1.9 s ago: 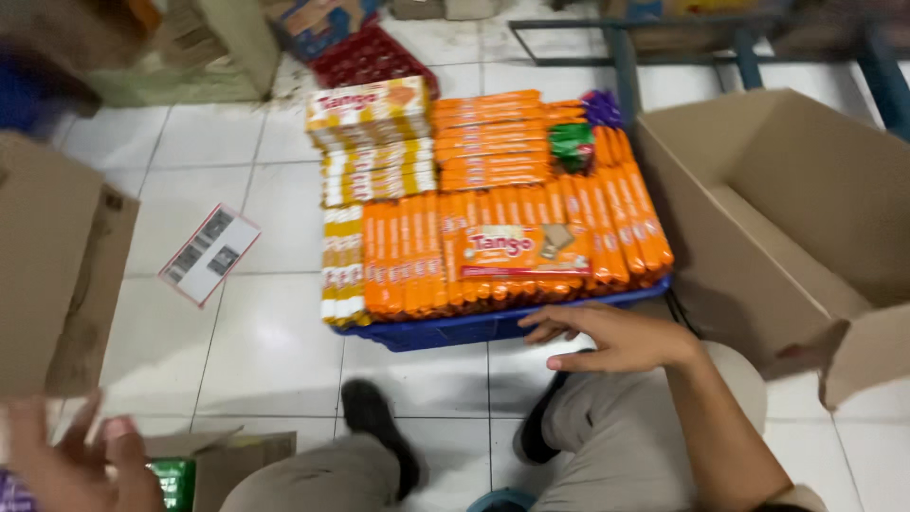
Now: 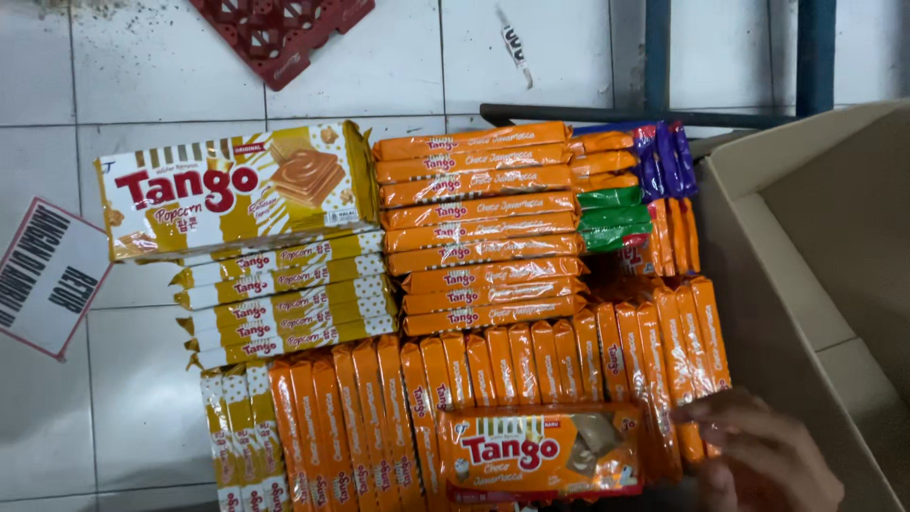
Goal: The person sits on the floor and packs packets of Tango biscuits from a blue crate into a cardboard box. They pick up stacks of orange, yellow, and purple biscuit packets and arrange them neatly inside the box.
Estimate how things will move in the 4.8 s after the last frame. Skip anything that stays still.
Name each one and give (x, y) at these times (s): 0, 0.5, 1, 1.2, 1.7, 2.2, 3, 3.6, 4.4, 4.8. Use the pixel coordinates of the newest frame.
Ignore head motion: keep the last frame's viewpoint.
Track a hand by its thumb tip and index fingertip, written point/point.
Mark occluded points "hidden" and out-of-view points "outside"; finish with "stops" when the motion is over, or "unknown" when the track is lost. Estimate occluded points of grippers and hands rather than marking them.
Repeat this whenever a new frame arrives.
open plain cardboard box: (832, 299) (832, 299) (832, 299) (832, 299) (890, 327) outside outside (71, 309) outside (113, 370)
right hand: (718, 463)/(709, 433) (743, 483)/(741, 448) outside outside outside outside outside outside outside outside

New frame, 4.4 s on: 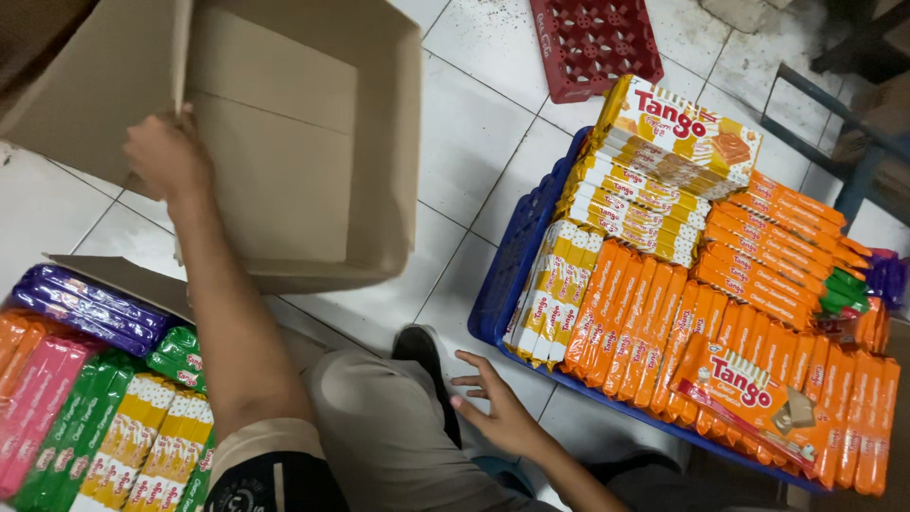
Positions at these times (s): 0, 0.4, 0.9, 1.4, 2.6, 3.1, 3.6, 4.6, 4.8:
open plain cardboard box: (277, 149) (392, 202) (413, 174) (417, 201) stops
stack of yellow Tango packets: (680, 134) (680, 134) (680, 134) (680, 134) (644, 131) (495, 230) (414, 220) (429, 238) (441, 237)
single orange Tango packet: (751, 398) (751, 398) (751, 398) (751, 398) (751, 398) (751, 398) (751, 398) (751, 398) (734, 380)
left hand: (187, 110)/(180, 122) (306, 153)/(308, 156) (317, 162)/(317, 165) (355, 203)/(332, 170) (492, 184)/(459, 161) (463, 221)/(457, 194) (410, 221)/(399, 227) (420, 251)/(427, 258) (417, 239)/(433, 252)
right hand: (452, 398)/(455, 356) (414, 367)/(409, 343) (445, 316)/(444, 315) (458, 409)/(456, 364) (649, 186)/(683, 108) (547, 229)/(509, 174) (610, 321)/(612, 240) (671, 406)/(701, 365) (706, 396)/(730, 358)

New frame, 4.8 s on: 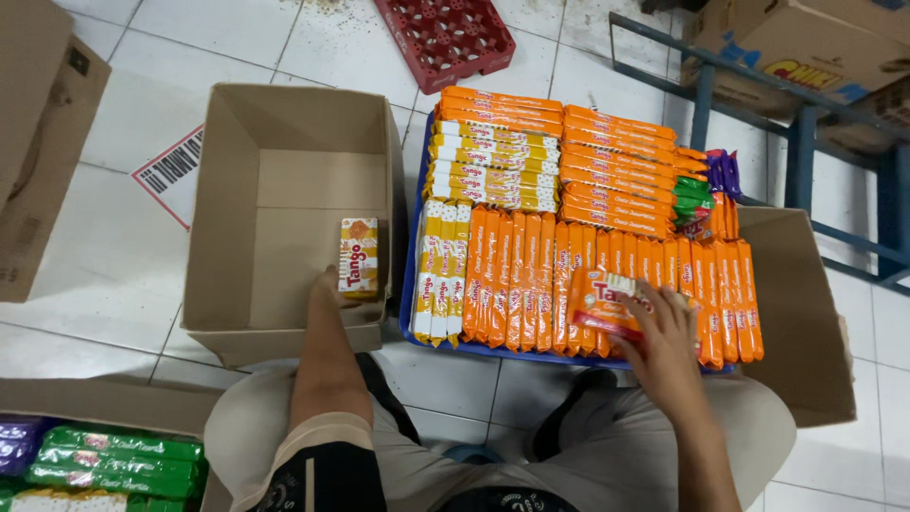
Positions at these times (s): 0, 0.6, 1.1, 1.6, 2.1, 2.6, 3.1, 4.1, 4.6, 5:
stack of yellow Tango packets: (442, 270) (442, 270) (442, 270) (448, 278) (436, 279) (424, 283) (277, 227) (323, 274) (312, 274) (286, 281)
single orange Tango packet: (636, 313) (668, 299) (662, 294) (674, 295) stops
left hand: (333, 267)/(355, 275) (454, 236)/(420, 225) (480, 347)/(467, 248) (491, 343)/(443, 246) (466, 341)/(430, 261) (467, 338)/(425, 261) (327, 238)/(273, 232) (333, 302)/(317, 299) (330, 288)/(320, 290) (363, 181)/(372, 187)
right hand: (613, 336)/(622, 295) (647, 329)/(676, 301) (648, 331)/(679, 303) (551, 323)/(568, 299) (485, 345)/(462, 295) (473, 343)/(460, 289) (531, 319)/(514, 292) (533, 355)/(523, 331) (526, 355)/(518, 322) (533, 367)/(525, 330)

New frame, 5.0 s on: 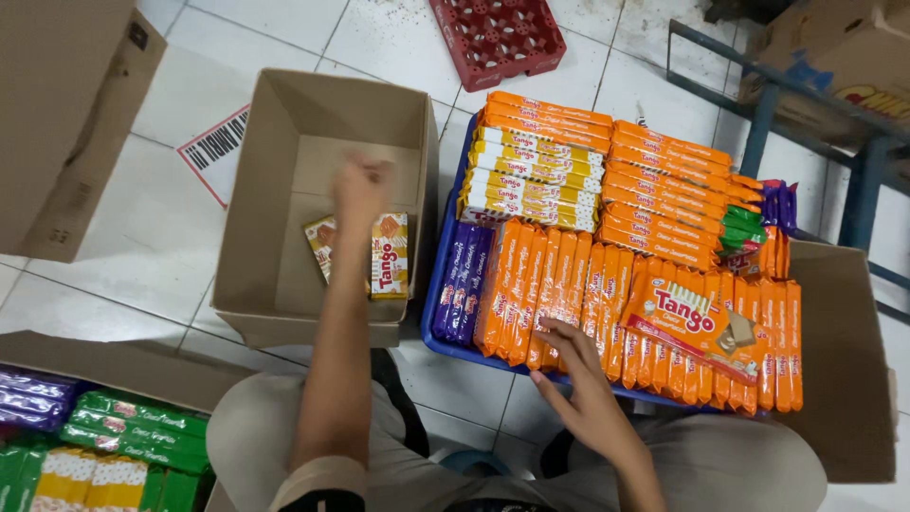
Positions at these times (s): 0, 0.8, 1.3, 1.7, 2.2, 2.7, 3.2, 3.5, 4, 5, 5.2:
stack of orange Tango packets: (509, 290) (507, 284) (373, 261) (332, 228) (367, 251) (389, 256) (382, 259) (374, 264) stops
stack of orange Tango packets: (557, 294) (557, 294) (557, 294) (557, 294) (557, 294) (557, 294) (545, 294) (550, 303) (506, 305) (323, 248) (328, 261)
left hand: (386, 169)/(394, 175) (530, 325)/(525, 254) (358, 257)/(351, 227) (350, 226)/(328, 229) (370, 252)/(363, 254) (385, 260)/(369, 252) (381, 257)/(365, 261) (359, 206)/(341, 206) (521, 297)/(502, 267) (330, 230)/(319, 237) (332, 248)/(315, 262)
right hand: (535, 374)/(531, 335) (542, 373)/(538, 334) (532, 377)/(530, 340) (524, 382)/(524, 345) (520, 371)/(559, 319) (516, 366)/(543, 322) (502, 351)/(539, 310) (537, 359)/(575, 314) (485, 385)/(529, 355) (591, 372)/(622, 341) (591, 385)/(621, 355)

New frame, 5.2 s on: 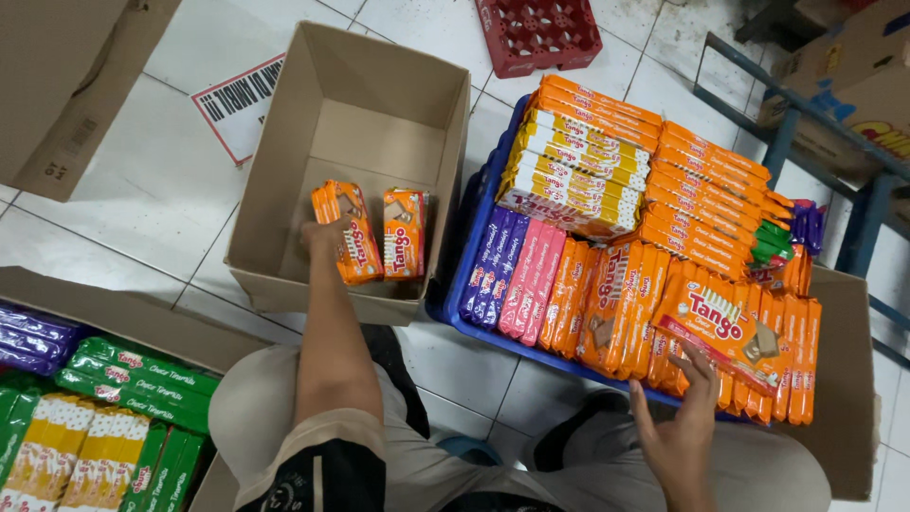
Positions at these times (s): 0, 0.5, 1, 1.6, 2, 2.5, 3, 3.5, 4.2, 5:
single orange Tango packet: (722, 327) (722, 327) (722, 327) (722, 327) (722, 327) (722, 327) (722, 327) (721, 324) (737, 226) (731, 222)
stack of orange Tango packets: (623, 309) (623, 309) (613, 298) (607, 322) (539, 274) (398, 184) (401, 229) (395, 231) (405, 230) (405, 230)
stack of orange Tango packets: hidden hidden (661, 337) (661, 337) (661, 337) (661, 337) (661, 337) (661, 337) (661, 337) (680, 313)
left hand: (353, 219)/(333, 231) (341, 221)/(338, 235) (341, 205)/(307, 217) (518, 209)/(485, 227) (547, 251)/(516, 211) (414, 192)/(366, 178) (406, 216)/(389, 216) (418, 225)/(373, 203) (441, 226)/(411, 201) (500, 196)/(475, 178)
right hand: (635, 383)/(671, 355) (586, 367)/(654, 335) (567, 356)/(624, 328) (636, 363)/(657, 322) (583, 330)/(598, 290) (516, 312)/(547, 263) (683, 371)/(705, 358) (730, 365)/(772, 313) (743, 266)/(784, 237) (660, 333)/(706, 294)

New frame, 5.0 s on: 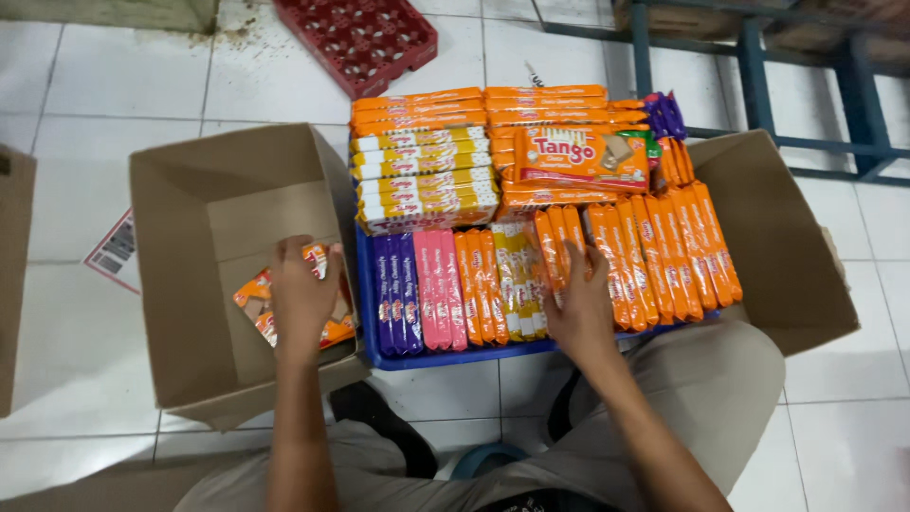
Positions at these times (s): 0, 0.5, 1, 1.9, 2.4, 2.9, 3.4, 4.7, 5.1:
stack of orange Tango packets: (564, 263) (421, 295) (211, 283) (264, 326) (271, 320) (254, 318) stops
stack of orange Tango packets: (621, 265) (621, 265) (621, 265) (621, 265) (599, 263) (592, 277) (431, 282) (309, 299) (315, 296)
stack of orange Tango packets: (668, 256) (668, 256) (668, 256) (668, 256) (668, 256) (668, 256) (668, 256) (668, 256) (640, 246)
left hand: (335, 247)/(309, 240) (393, 298)/(361, 235) (219, 272)/(194, 276) (252, 316)/(263, 332) (266, 305)/(246, 327) (287, 280)/(277, 267) (438, 286)/(388, 254) (290, 280)/(279, 276) (299, 255)/(262, 252)
right hand: (547, 294)/(566, 240) (446, 323)/(455, 261) (509, 282)/(509, 242) (614, 312)/(652, 264) (579, 313)/(624, 269) (597, 319)/(623, 268) (457, 338)/(448, 321) (617, 284)/(677, 245) (624, 291)/(670, 251)

